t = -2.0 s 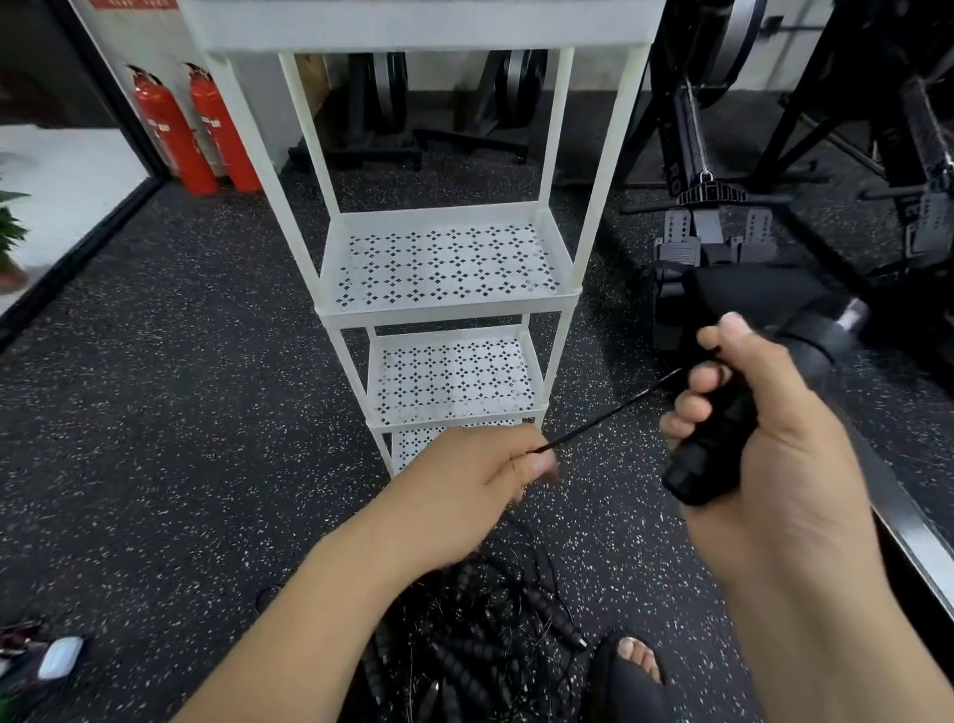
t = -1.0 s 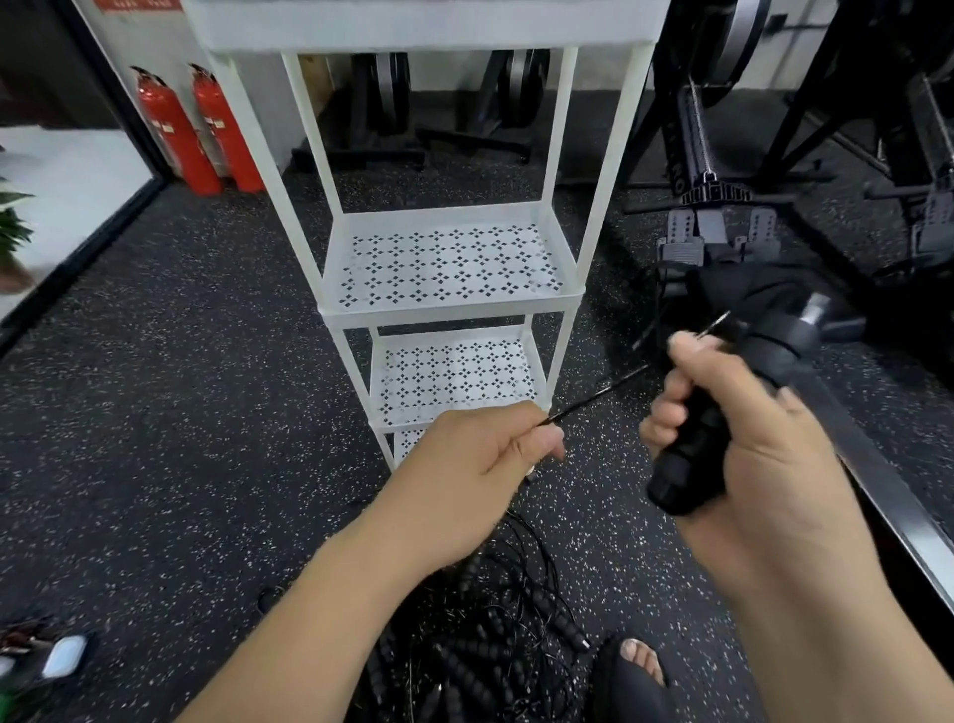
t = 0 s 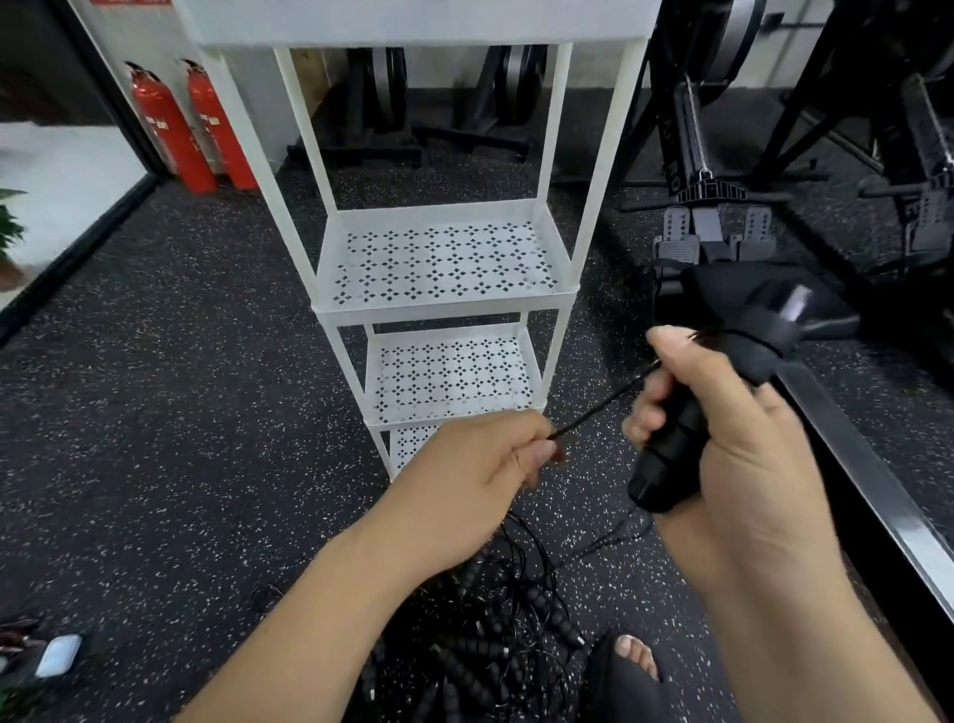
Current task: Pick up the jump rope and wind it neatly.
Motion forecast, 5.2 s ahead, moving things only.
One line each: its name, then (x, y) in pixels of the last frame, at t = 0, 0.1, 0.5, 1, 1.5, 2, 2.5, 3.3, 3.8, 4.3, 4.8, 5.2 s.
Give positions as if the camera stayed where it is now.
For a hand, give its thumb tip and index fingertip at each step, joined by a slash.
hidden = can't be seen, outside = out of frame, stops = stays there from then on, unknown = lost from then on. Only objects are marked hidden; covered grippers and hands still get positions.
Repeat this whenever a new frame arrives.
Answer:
black jump rope with foam handles: (713, 400) (659, 415) (629, 407) (709, 407) (626, 408) (715, 408) (628, 410) (625, 407) (766, 389) (631, 416) (700, 411) (622, 416)
left hand: (549, 444)/(545, 479) (546, 418)/(549, 453) (546, 432)/(557, 449) (557, 439)/(541, 474) (546, 438)/(555, 455) (542, 445)/(546, 467) (545, 425)/(560, 447) (523, 426)/(557, 442) (562, 456)/(547, 488) (544, 428)/(558, 449) (549, 456)/(560, 467) (524, 443)/(556, 461)
right hand: (652, 346)/(663, 348) (595, 370)/(602, 369) (554, 393)/(577, 396) (662, 341)/(665, 345) (548, 394)/(570, 403) (665, 343)/(681, 351) (554, 397)/(573, 393) (541, 395)/(566, 392) (727, 315)/(746, 339) (550, 393)/(573, 397) (665, 338)/(684, 364) (552, 381)/(577, 402)

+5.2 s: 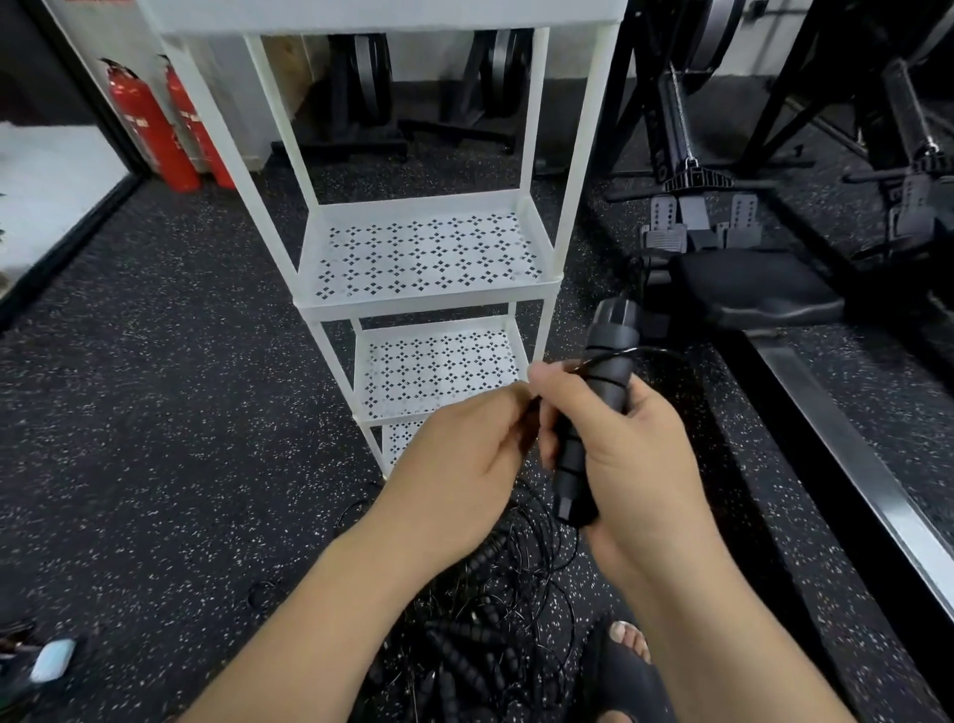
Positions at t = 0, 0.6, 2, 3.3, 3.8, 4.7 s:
black jump rope with foam handles: (599, 402) (702, 381) (604, 395) (470, 411) (466, 438) (541, 348)
left hand: (505, 433)/(535, 449) (526, 425)/(549, 429) (533, 437)/(544, 439) (443, 334)/(460, 353) (388, 295)/(439, 313) (500, 404)/(519, 365)
right hand: (528, 369)/(554, 389) (684, 298)/(678, 329) (536, 374)/(556, 378) (436, 439)/(453, 357) (441, 535)/(440, 438) (494, 450)/(500, 373)

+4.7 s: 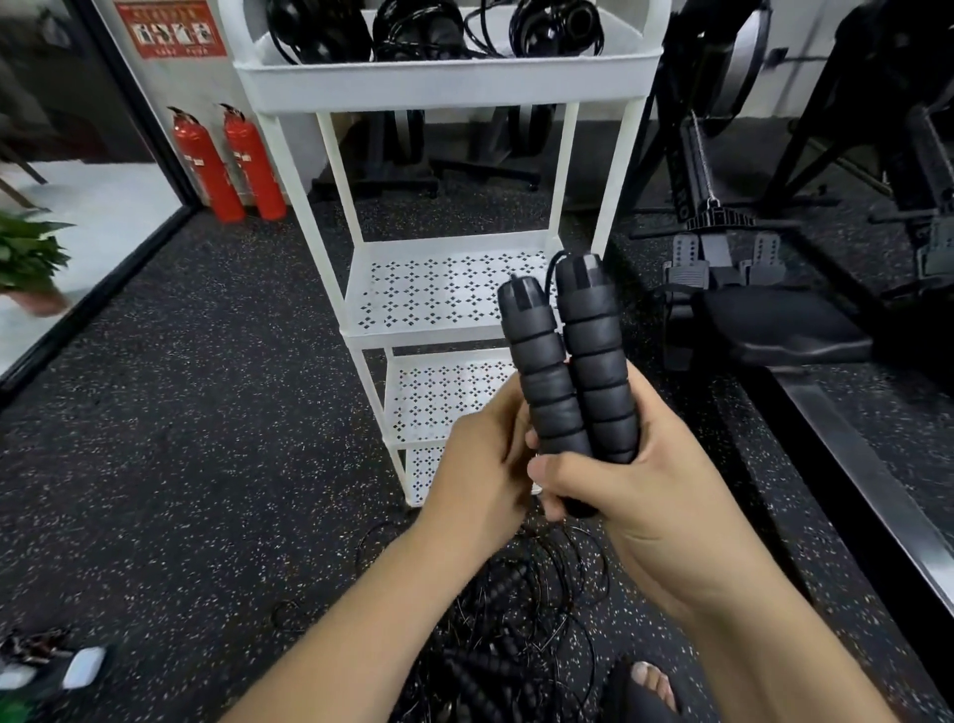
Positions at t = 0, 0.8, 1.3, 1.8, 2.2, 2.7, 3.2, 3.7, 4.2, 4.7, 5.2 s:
black jump rope with foam handles: (575, 380) (611, 383) (550, 506) (512, 555) (573, 400) (589, 384) (529, 488) (520, 495) (582, 381) (544, 449) (515, 499)
left hand: (535, 430)/(553, 395) (571, 499)/(559, 522) (545, 527)/(527, 511) (536, 477)/(524, 470) (535, 422)/(550, 467) (577, 467)/(542, 502) (545, 447)/(496, 464) (500, 426)/(486, 451) (562, 451)/(546, 495) (533, 442)/(515, 467) (498, 434)/(481, 445)
right hand: (533, 472)/(540, 402) (583, 452)/(604, 367) (560, 580)/(552, 512) (572, 640)/(548, 560) (574, 476)/(600, 415) (586, 416)/(612, 395) (539, 505)/(522, 480) (573, 519)/(525, 477) (616, 409)/(610, 371) (570, 458)/(558, 427) (578, 503)/(529, 464)

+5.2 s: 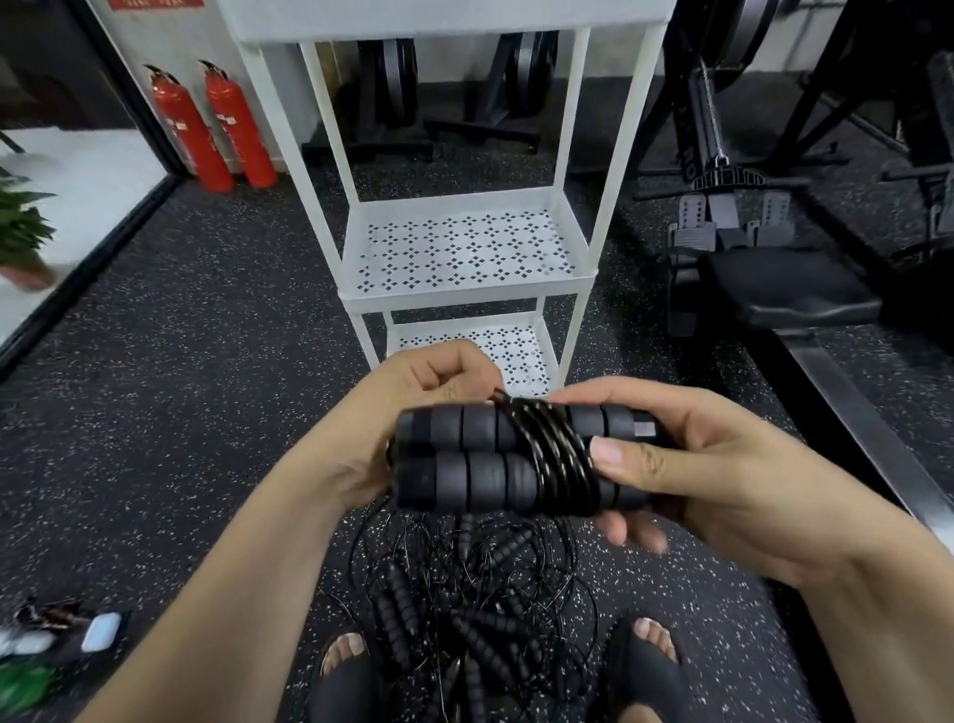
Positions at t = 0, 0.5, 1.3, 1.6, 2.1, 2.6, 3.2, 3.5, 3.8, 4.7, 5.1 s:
black jump rope with foam handles: (529, 456) (563, 357) (545, 452) (544, 439) (611, 342) (555, 462) (595, 330) (594, 360) (546, 444) (538, 436) (539, 426)
left hand: (510, 390)/(490, 404) (526, 393)/(531, 434) (516, 417)/(499, 395) (485, 377)/(495, 387) (562, 423)/(547, 456) (522, 423)/(502, 410) (559, 407)/(567, 415) (566, 430)/(539, 468) (535, 409)/(520, 419) (482, 383)/(516, 393) (503, 389)/(522, 386)
right hand: (597, 457)/(544, 419) (609, 379)/(589, 334) (585, 452)/(551, 416) (614, 442)/(560, 396) (650, 363)/(639, 317) (601, 456)/(565, 417) (640, 362)/(621, 318) (633, 374)/(624, 339) (581, 446)/(558, 414) (589, 500)/(547, 351) (573, 484)/(531, 367)

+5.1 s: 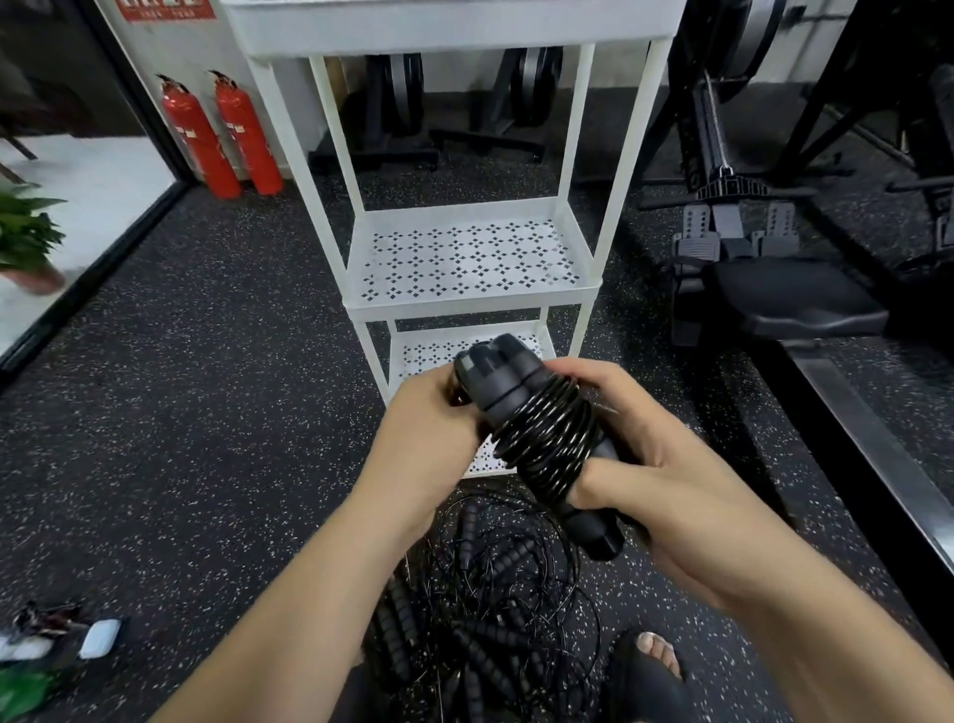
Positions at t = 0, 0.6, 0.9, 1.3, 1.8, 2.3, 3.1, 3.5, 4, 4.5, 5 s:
black jump rope with foam handles: (543, 438) (591, 390) (617, 356) (632, 345) (647, 331) (620, 340) (568, 337) (532, 280) (446, 119) (417, 175) (416, 234)
left hand: (506, 400)/(526, 398) (484, 399)/(504, 367) (549, 408)/(534, 368) (602, 456)/(567, 401) (588, 407)/(548, 396) (546, 414)/(533, 392) (537, 372)/(553, 377) (493, 299)/(496, 277) (413, 238)/(401, 190) (384, 284)/(372, 258) (352, 283)/(367, 257)
right hand: (576, 499)/(534, 380) (601, 447)/(579, 358) (604, 390)/(631, 334) (619, 370)/(658, 330) (619, 362)/(690, 323) (585, 382)/(678, 326) (578, 374)/(616, 299) (538, 355)/(548, 298) (456, 194)/(496, 120) (409, 240)/(438, 186) (404, 294)/(412, 294)

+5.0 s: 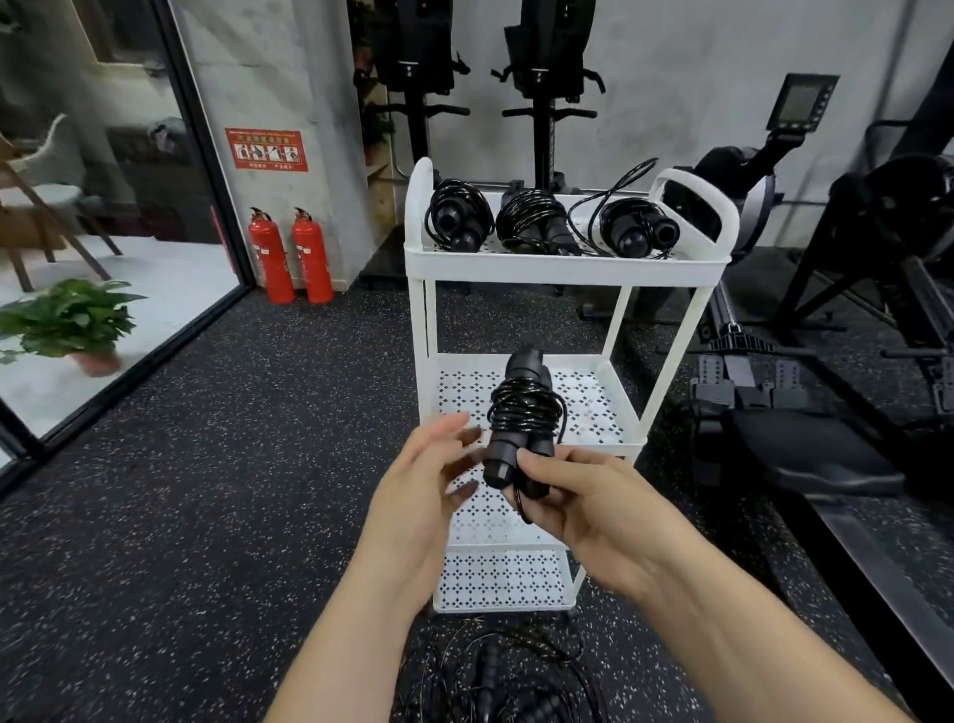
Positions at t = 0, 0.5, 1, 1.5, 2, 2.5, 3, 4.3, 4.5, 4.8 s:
black jump rope with foam handles: (525, 417) (532, 398) (554, 406) (542, 429) (521, 434) (492, 392) (456, 390) (452, 396) (460, 394) (507, 436)
left hand: (463, 446)/(476, 424) (527, 508)/(533, 495) (519, 473)/(515, 460) (516, 466)/(507, 435) (481, 441)/(481, 448) (441, 427)/(437, 418) (429, 446)/(439, 441) (428, 452)/(445, 445) (423, 444)/(440, 439) (443, 439)/(453, 402)
right hand: (515, 467)/(513, 462) (527, 452)/(535, 443) (542, 455)/(562, 447) (516, 481)/(544, 473) (517, 477)/(534, 467) (485, 424)/(492, 419) (452, 404)/(474, 399) (428, 388)/(452, 379) (448, 372)/(463, 367) (516, 440)/(504, 414)

